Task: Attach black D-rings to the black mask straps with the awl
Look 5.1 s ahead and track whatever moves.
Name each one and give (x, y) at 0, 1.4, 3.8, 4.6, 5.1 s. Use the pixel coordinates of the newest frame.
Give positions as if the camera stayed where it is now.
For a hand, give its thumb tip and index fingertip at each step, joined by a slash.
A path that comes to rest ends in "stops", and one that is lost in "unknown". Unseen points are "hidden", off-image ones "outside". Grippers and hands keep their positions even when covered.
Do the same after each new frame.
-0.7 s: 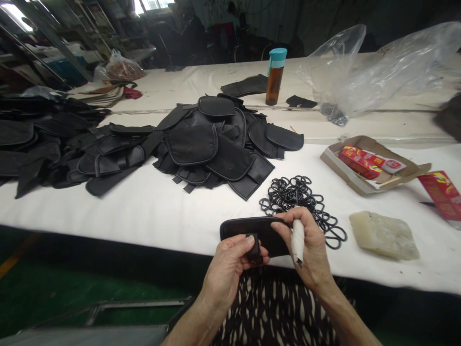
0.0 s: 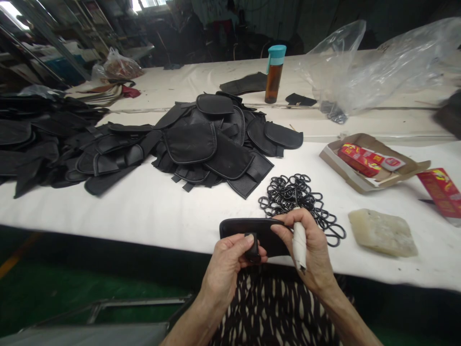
white-handled awl: (300, 244) (380, 274) outside (367, 270) (326, 256)
black mask piece with strap: (252, 236) (251, 232) hidden (255, 222) (255, 222)
black D-ring: (253, 260) (253, 259) hidden (261, 240) (259, 242)
right hand: (277, 225)/(285, 228) (335, 245)/(353, 244) (419, 231)/(425, 251) (324, 243)/(321, 254) (289, 233)/(289, 243)

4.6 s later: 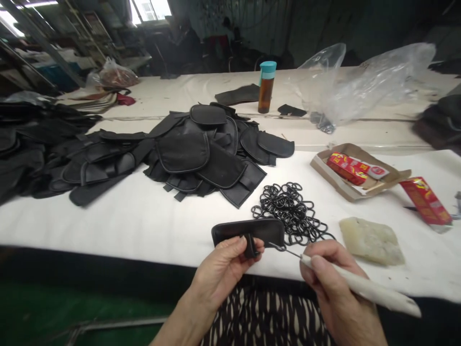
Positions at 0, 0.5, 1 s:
white-handled awl: (357, 284) (317, 270) (314, 289)
right hand: (315, 257)/(313, 267) (280, 246)/(281, 257) (274, 266)/(276, 273)

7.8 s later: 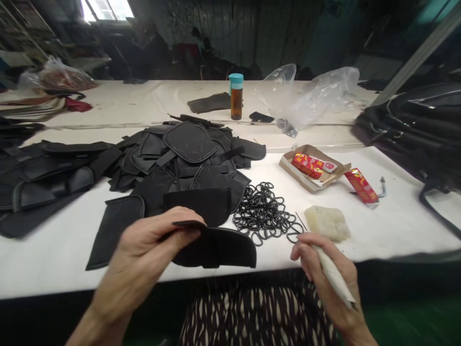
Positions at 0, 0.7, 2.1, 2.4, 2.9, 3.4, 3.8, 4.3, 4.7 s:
white-handled awl: (331, 272) (298, 259) (262, 264) (272, 247) (269, 247) (277, 250) (254, 309) (250, 317) (242, 273)
black mask piece with strap: hidden (246, 267) (241, 272) (244, 275) (243, 274) (245, 265) (219, 257) (222, 255) (223, 249)
black D-ring: (294, 237) (294, 233) (249, 230) (248, 226) (248, 232) hidden hidden hidden hidden
right hand: (302, 246)/(299, 242) (299, 249)/(291, 247) (262, 246)/(252, 246) (258, 235)/(262, 229) (248, 243)/(258, 234) (251, 239)/(261, 235) (241, 278)/(234, 289) (241, 282)/(231, 285) (239, 259)/(241, 257)

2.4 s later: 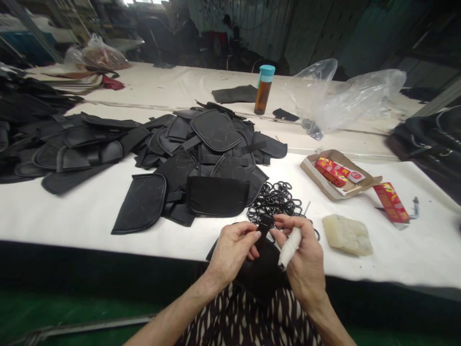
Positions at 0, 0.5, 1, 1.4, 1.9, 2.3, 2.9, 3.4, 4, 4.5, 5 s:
white-handled awl: (290, 246) (288, 245) (298, 249) (275, 301) (266, 307) (258, 265) (259, 261) (259, 261) (283, 254) (285, 252) (284, 246)
black mask piece with strap: (258, 266) (257, 265) (262, 257) (238, 244) (241, 243) (240, 237) (242, 238) (241, 238) (240, 240) (240, 239) (240, 236)
black D-ring: (267, 220) (266, 227) hidden hidden hidden hidden hidden hidden (244, 266) (239, 271) (238, 269)
left hand: (260, 232)/(262, 233) (259, 236)/(261, 237) (254, 243)/(251, 235) (244, 243)/(257, 263) (247, 238)/(253, 247) (241, 233)/(251, 241) (250, 243)/(259, 256) (250, 244)/(260, 252) (245, 239)/(255, 249) (243, 244)/(246, 254) (244, 243)/(247, 250)
right hand: (277, 231)/(281, 226) (266, 237)/(277, 231) (271, 233)/(281, 231) (260, 268)/(256, 277) (258, 272)/(250, 273) (255, 251)/(258, 249) (258, 250)/(261, 250) (257, 248)/(261, 251) (271, 239)/(281, 239) (265, 232)/(278, 237) (264, 228)/(277, 233)

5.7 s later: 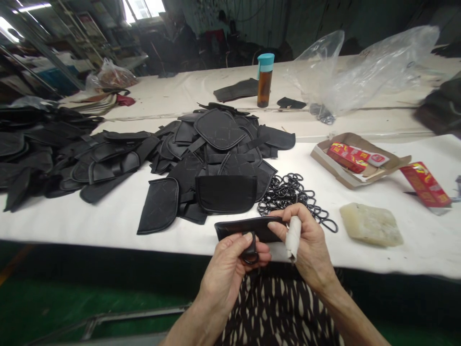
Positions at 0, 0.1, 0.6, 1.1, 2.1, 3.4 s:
white-handled awl: (293, 237) (310, 240) outside outside outside (302, 258)
black mask piece with strap: (249, 230) (251, 230) (250, 222) (232, 222) (248, 224) (256, 224)
black D-ring: (250, 258) (249, 255) (253, 239) (250, 237) (257, 239) (252, 242)
left hand: (255, 234)/(257, 242) (254, 231)/(256, 239) (254, 222)/(256, 225) (252, 226)/(252, 224) (253, 226)/(259, 227) (251, 225)/(257, 229)
right hand: (274, 222)/(287, 225) (286, 227)/(298, 225) (405, 239)/(391, 238) (426, 226)/(427, 245) (407, 235)/(404, 251) (271, 241)/(271, 247)

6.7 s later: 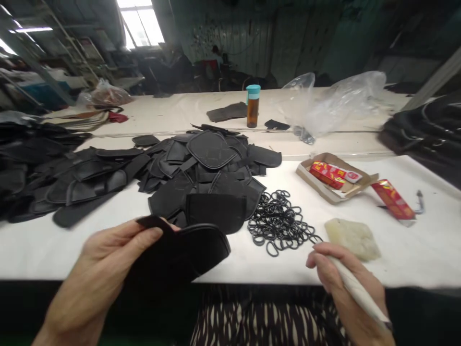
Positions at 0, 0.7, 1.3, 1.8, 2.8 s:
white-handled awl: (354, 286) (280, 251) (289, 243) (279, 239) (287, 254)
black mask piece with strap: hidden (250, 255) (260, 262) (258, 268) (259, 268)
black D-ring: hidden hidden (273, 226) (265, 226) (261, 231)
right hand: (319, 254)/(316, 256) (286, 249)/(269, 235) (277, 225)/(275, 222) (274, 224)/(265, 221) (264, 239)/(269, 235)

